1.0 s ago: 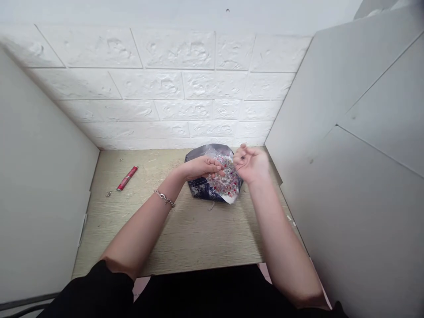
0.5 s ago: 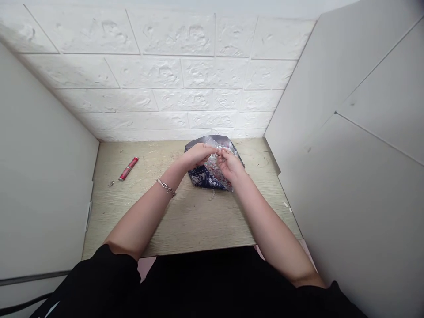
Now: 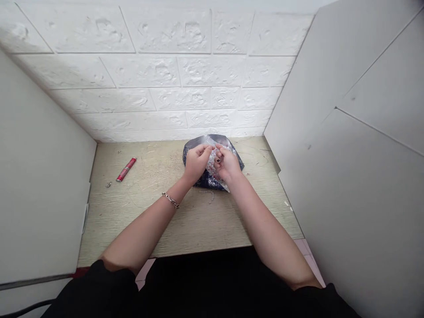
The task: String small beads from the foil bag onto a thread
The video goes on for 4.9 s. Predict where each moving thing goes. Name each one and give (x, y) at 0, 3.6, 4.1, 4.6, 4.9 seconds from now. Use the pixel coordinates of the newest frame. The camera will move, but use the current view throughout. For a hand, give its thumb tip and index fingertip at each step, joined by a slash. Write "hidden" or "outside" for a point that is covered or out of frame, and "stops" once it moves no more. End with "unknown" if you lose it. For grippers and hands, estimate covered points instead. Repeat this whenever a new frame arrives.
left hand: (212, 148)/(217, 152) (211, 155)/(213, 160) (211, 156)/(211, 163) (208, 154)/(211, 158) (206, 153)/(210, 156)

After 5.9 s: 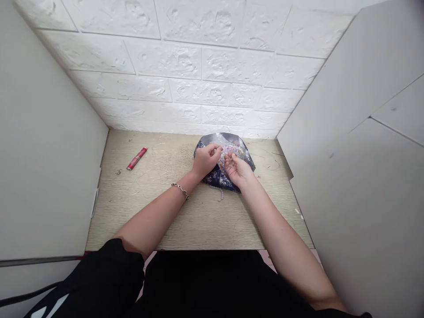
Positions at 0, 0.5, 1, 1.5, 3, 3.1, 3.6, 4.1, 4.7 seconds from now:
thin thread with small beads: (222, 149) (226, 152) (233, 155) (233, 156) (231, 155) stops
left hand: (220, 149)/(221, 153) (225, 153)/(225, 158) (231, 161)/(231, 162) (232, 158)/(235, 160) (232, 158)/(230, 162) (232, 158)/(229, 164) (229, 159)/(228, 162) (223, 160)/(229, 156) (229, 155)/(227, 158)

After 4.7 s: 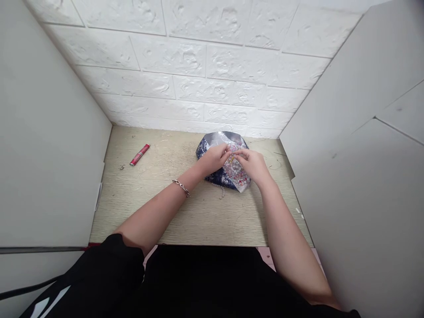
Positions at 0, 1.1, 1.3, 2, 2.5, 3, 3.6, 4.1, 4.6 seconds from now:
left hand: (231, 153)/(229, 156) (231, 156)/(229, 159) (231, 156)/(228, 159) (232, 156)/(223, 162) (233, 157)/(229, 163) (236, 154)/(234, 160) (234, 163)/(234, 167) (236, 164)/(232, 168) (236, 158)/(240, 158)
right hand: (238, 157)/(233, 155) (235, 159)/(231, 157) (234, 159)/(230, 157) (233, 159)/(231, 162) (233, 158)/(230, 159) (240, 151)/(238, 148) (240, 148)/(235, 148) (235, 152)/(233, 150) (238, 150)/(235, 147)

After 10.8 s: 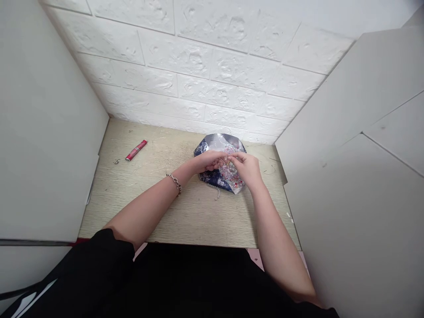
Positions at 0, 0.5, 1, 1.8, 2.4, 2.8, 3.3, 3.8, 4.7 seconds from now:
left hand: (229, 154)/(225, 162) (230, 158)/(221, 162) (227, 152)/(222, 158) (213, 133)/(230, 148) (227, 145)/(231, 155) (235, 155)/(231, 160) (235, 161)/(233, 166) (232, 159)/(234, 161) (231, 150)/(228, 154)
right hand: (230, 158)/(226, 158) (239, 159)/(237, 151) (222, 161)/(228, 164) (218, 165)/(219, 165) (225, 158)/(223, 160) (236, 151)/(236, 153) (244, 152)/(238, 151) (242, 149)/(235, 151) (230, 154)/(230, 153)

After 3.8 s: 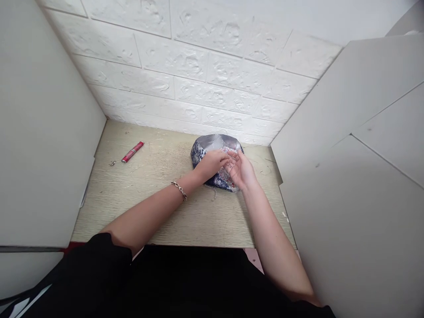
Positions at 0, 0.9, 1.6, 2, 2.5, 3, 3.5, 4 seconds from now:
left hand: (228, 161)/(231, 162) (227, 151)/(225, 156) (228, 155)/(222, 161) stops
right hand: (239, 151)/(231, 152) (227, 155)/(227, 154) (229, 154)/(228, 154) (228, 155)/(228, 154) (227, 156)/(228, 156) stops

